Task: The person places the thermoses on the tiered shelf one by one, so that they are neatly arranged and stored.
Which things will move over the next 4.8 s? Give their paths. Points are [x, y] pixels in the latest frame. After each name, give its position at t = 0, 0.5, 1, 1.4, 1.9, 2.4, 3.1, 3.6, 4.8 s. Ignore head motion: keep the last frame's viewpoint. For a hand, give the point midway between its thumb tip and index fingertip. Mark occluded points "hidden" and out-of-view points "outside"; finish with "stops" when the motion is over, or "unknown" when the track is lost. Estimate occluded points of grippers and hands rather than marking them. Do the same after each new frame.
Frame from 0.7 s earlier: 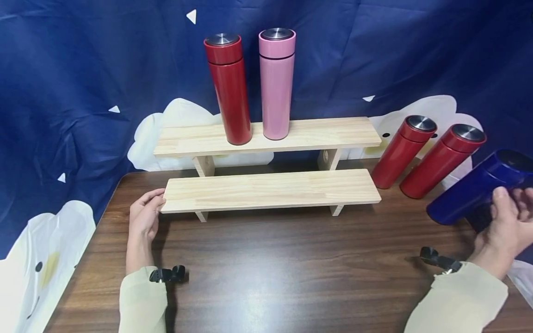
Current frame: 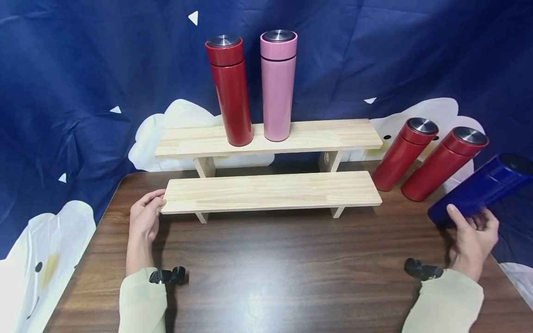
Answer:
blue thermos: [480, 190] [479, 190] [479, 191] [482, 189] [485, 187] [482, 179] [474, 165] [463, 151] [430, 129]
right hand: [468, 207] [461, 209] [461, 208] [465, 206] [464, 198] [458, 190] [447, 177] [432, 168] [398, 148]

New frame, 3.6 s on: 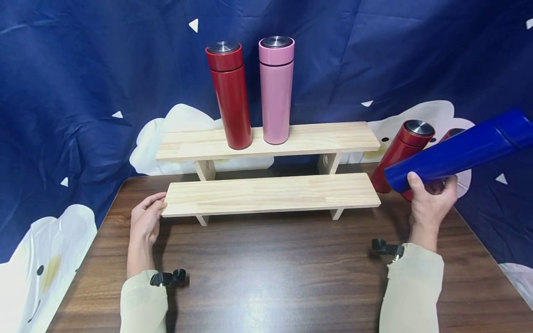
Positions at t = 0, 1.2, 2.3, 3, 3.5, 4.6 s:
blue thermos: [458, 152] [425, 130] [389, 100] [348, 88] [341, 84] [331, 86]
right hand: [429, 169] [395, 150] [366, 125] [339, 113] [334, 110] [330, 110]

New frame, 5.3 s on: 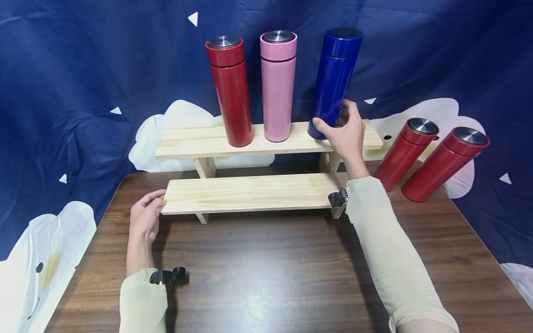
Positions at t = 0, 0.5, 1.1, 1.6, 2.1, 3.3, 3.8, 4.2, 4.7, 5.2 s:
right hand: [333, 109] [339, 112] [360, 116] [382, 118] [408, 121] [476, 139] [482, 151] [465, 166] [441, 178] [433, 180]

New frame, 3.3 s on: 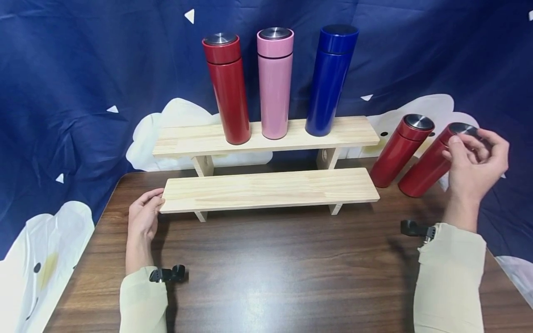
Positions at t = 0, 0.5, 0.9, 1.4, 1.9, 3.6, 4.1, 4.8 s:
red thermos with steel top: [436, 161] [436, 161] [436, 161] [439, 160] [440, 159] [461, 156] [464, 156] [469, 155]
right hand: [471, 134] [477, 146] [460, 162] [437, 174] [429, 176] [440, 176] unknown

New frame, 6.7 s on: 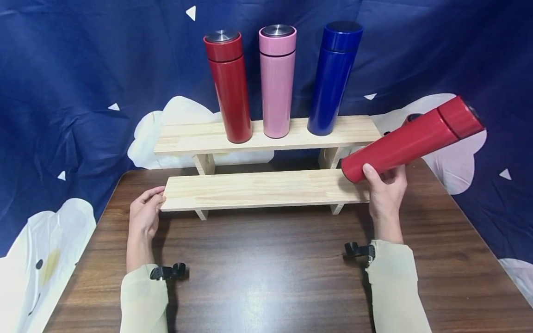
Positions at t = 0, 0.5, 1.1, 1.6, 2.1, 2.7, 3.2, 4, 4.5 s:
red thermos with steel top: [411, 140] [391, 140] [358, 140] [338, 140] [319, 143] [287, 146] [270, 149] [257, 148] [256, 148]
right hand: [381, 158] [362, 158] [335, 160] [320, 161] [305, 162] [282, 167] [271, 169] [263, 168] [262, 168]

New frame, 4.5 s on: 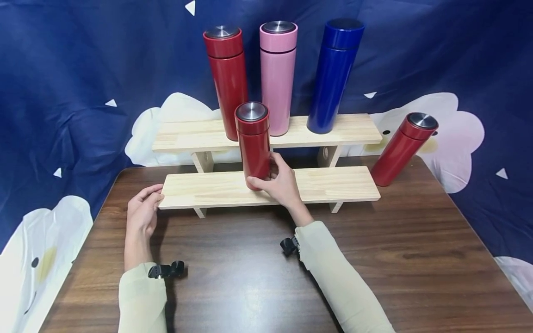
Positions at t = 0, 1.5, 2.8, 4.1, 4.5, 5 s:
right hand: [262, 166] [318, 154] [385, 151] [398, 168] stops

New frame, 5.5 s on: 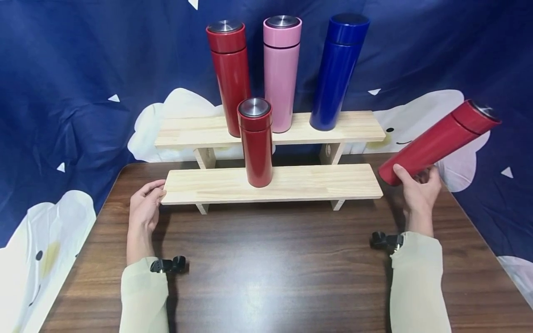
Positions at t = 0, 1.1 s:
red thermos with steel top: [439, 142] [421, 142]
right hand: [410, 163] [393, 160]

